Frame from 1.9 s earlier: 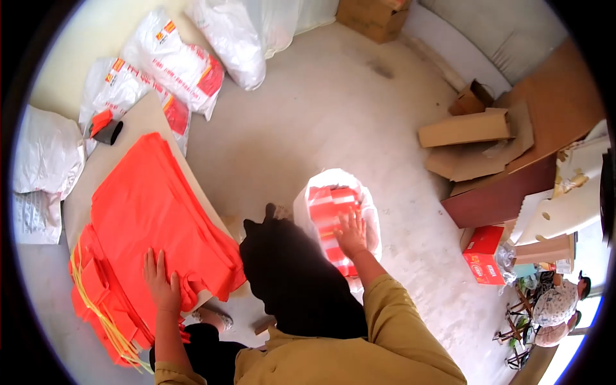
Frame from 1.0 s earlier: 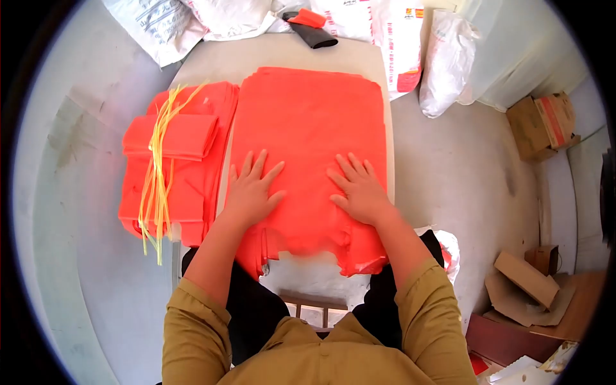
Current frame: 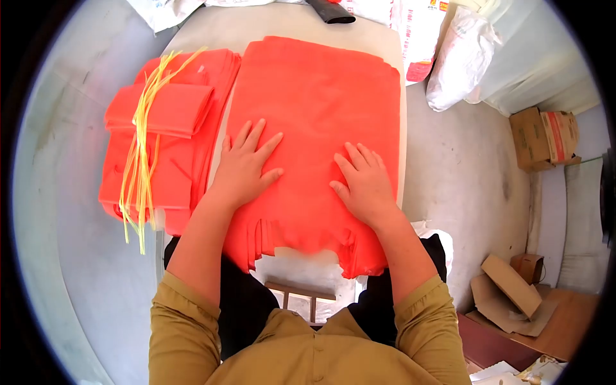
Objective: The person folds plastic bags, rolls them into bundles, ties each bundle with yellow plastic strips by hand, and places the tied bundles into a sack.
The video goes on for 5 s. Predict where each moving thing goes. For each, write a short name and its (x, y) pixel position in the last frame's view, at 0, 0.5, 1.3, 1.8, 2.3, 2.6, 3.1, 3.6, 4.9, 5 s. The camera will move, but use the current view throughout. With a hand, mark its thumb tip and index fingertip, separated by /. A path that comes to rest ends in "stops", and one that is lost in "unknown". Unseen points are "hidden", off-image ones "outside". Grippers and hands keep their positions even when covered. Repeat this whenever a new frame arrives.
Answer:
batch of red plastic bags: (316, 135) (311, 140) (306, 139) (306, 144) (302, 144) (303, 140) (307, 139) (309, 137) (314, 142) (315, 141)
left hand: (276, 171)/(277, 134) (269, 192)/(275, 163) (272, 178)/(272, 171) (217, 169)/(218, 156) (228, 238)/(217, 184) (224, 232)/(220, 183) (277, 197)/(273, 169) (288, 199)/(296, 189) (289, 201)/(299, 194) (292, 200)/(301, 195)
right hand: (336, 182)/(339, 156) (315, 237)/(298, 221) (314, 203)/(312, 204) (321, 194)/(318, 197) (311, 229)/(306, 223) (305, 247)/(304, 245) (308, 249)/(301, 248) (310, 251)/(304, 245) (395, 186)/(396, 171) (396, 184)/(397, 168)

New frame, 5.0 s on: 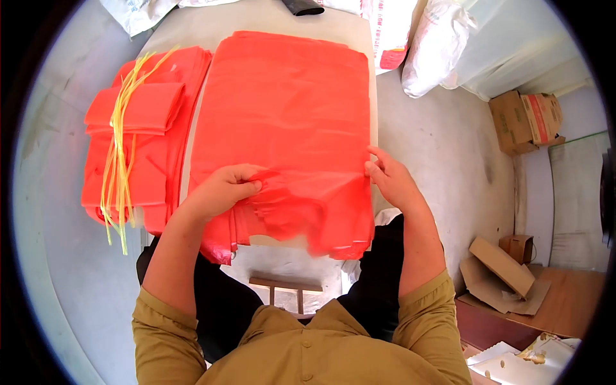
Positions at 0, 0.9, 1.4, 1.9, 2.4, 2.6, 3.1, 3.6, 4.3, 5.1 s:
batch of red plastic bags: (286, 130) (281, 129) (282, 128) (272, 127) (272, 127) (271, 127) (272, 127) (275, 127) (275, 124) (278, 120)
left hand: (262, 185)/(271, 180) (259, 186)/(267, 184) (261, 209)/(257, 206) (260, 217)/(260, 209) (256, 224)/(262, 215) (257, 226)/(263, 216) (258, 230)/(273, 217) (260, 225)/(275, 210) (259, 216)/(273, 206) (270, 195)/(265, 192)
right hand: (367, 164)/(369, 150) (367, 220)/(338, 202) (328, 189)/(314, 186) (310, 171)/(295, 167) (293, 173)/(281, 169) (287, 183)/(273, 174) (278, 170)/(267, 170) (277, 170)/(270, 172) (282, 179)/(278, 164) (292, 180)/(284, 168)

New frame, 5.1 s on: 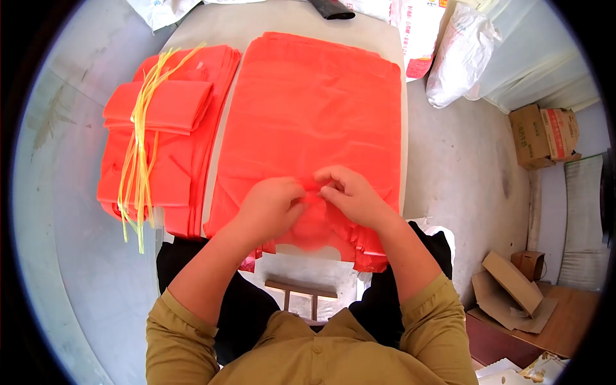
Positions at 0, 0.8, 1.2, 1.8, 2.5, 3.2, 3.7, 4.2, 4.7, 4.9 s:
batch of red plastic bags: (313, 129) (312, 125) (309, 125) (312, 128) (315, 132) (318, 133) (318, 132) (318, 133) (316, 143) (316, 141)
left hand: (301, 206)/(296, 202) (288, 216)/(300, 192) (279, 208)/(294, 190) (245, 192)/(249, 180) (250, 176)/(241, 178) (241, 185)/(237, 175) (236, 193)/(246, 162) (227, 184)/(236, 169) (235, 150)/(233, 147) (237, 144)/(227, 136)
right hand: (324, 191)/(316, 179) (327, 220)/(312, 198) (325, 214)/(311, 192) (334, 205)/(325, 189) (363, 164)/(364, 155) (381, 184)/(382, 173) (394, 186)/(380, 165) (399, 178)/(387, 167) (390, 155)/(393, 148) (388, 153)/(391, 147)

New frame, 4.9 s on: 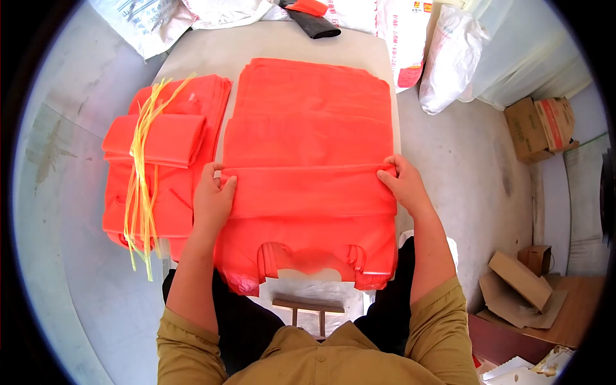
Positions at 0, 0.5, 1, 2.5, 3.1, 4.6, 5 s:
batch of red plastic bags: (309, 168) (310, 166) (310, 168) (310, 192) (312, 192) (338, 161) (315, 177)
left hand: (233, 176)/(223, 169) (233, 183)/(223, 166) (238, 211)/(231, 182) (237, 182)/(240, 185) (295, 228)/(294, 181) (301, 214)/(300, 191) (297, 216)/(282, 179)
right hand: (381, 173)/(384, 166) (382, 171)/(385, 164) (357, 215)/(350, 189) (363, 171)/(362, 158) (308, 229)/(297, 193) (385, 164)/(407, 130) (341, 189)/(346, 162)

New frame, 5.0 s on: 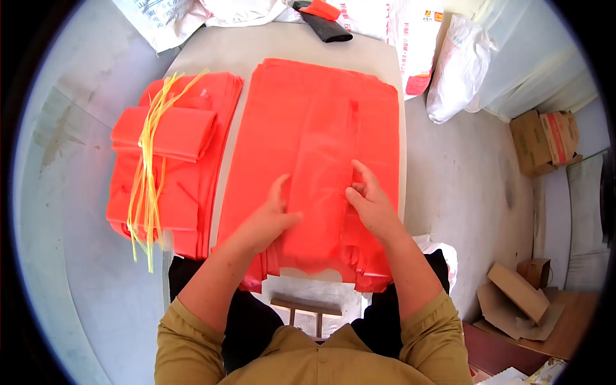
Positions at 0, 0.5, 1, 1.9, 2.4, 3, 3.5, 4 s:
batch of red plastic bags: (322, 178) (322, 185) (324, 185) (325, 194) (323, 193) (328, 190) (326, 188) (331, 187)
yellow plastic tie strip: hidden hidden hidden hidden hidden hidden (147, 167) (158, 159)
left hand: (303, 214)/(289, 178) (319, 225)/(299, 186) (315, 239)/(301, 194) (311, 255)/(305, 208) (310, 250)/(303, 207) (287, 234)/(281, 201) (165, 191)/(157, 181) (173, 185)/(160, 175)
right hand: (347, 191)/(353, 165) (332, 188)/(342, 157) (338, 179)/(341, 155) (330, 187)/(325, 160) (348, 179)/(366, 147) (343, 191)/(353, 152) (339, 190)/(344, 156) (346, 188)/(355, 154)

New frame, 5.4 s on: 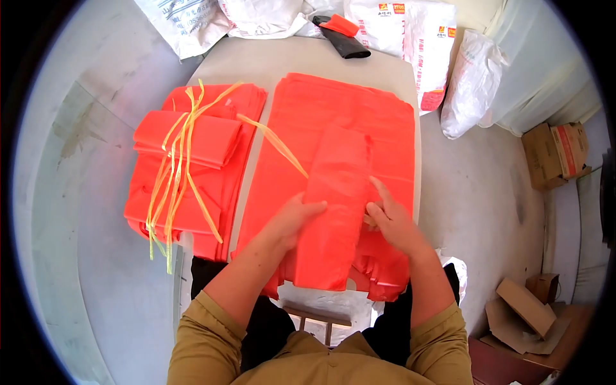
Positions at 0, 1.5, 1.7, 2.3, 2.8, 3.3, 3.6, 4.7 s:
batch of red plastic bags: (335, 205) (333, 202) (333, 202) (352, 200) (350, 204) stops
yellow plastic tie strip: (300, 170) (365, 206) (365, 199) (373, 177) (341, 197) (347, 208) (345, 204) (335, 202)
left hand: (326, 201)/(329, 195) (289, 190)/(298, 190) (295, 196)/(300, 195) (317, 208)/(319, 206) (334, 202)/(332, 198) (338, 209)/(337, 204) (335, 203)/(334, 202) (318, 204)/(309, 204)
right hand: (368, 210)/(371, 184) (374, 203)/(371, 209) (368, 193)/(358, 197) (376, 187)/(373, 183) (353, 207)/(345, 199) (352, 209)/(350, 204) (350, 208)/(349, 201) (334, 204)/(344, 207)

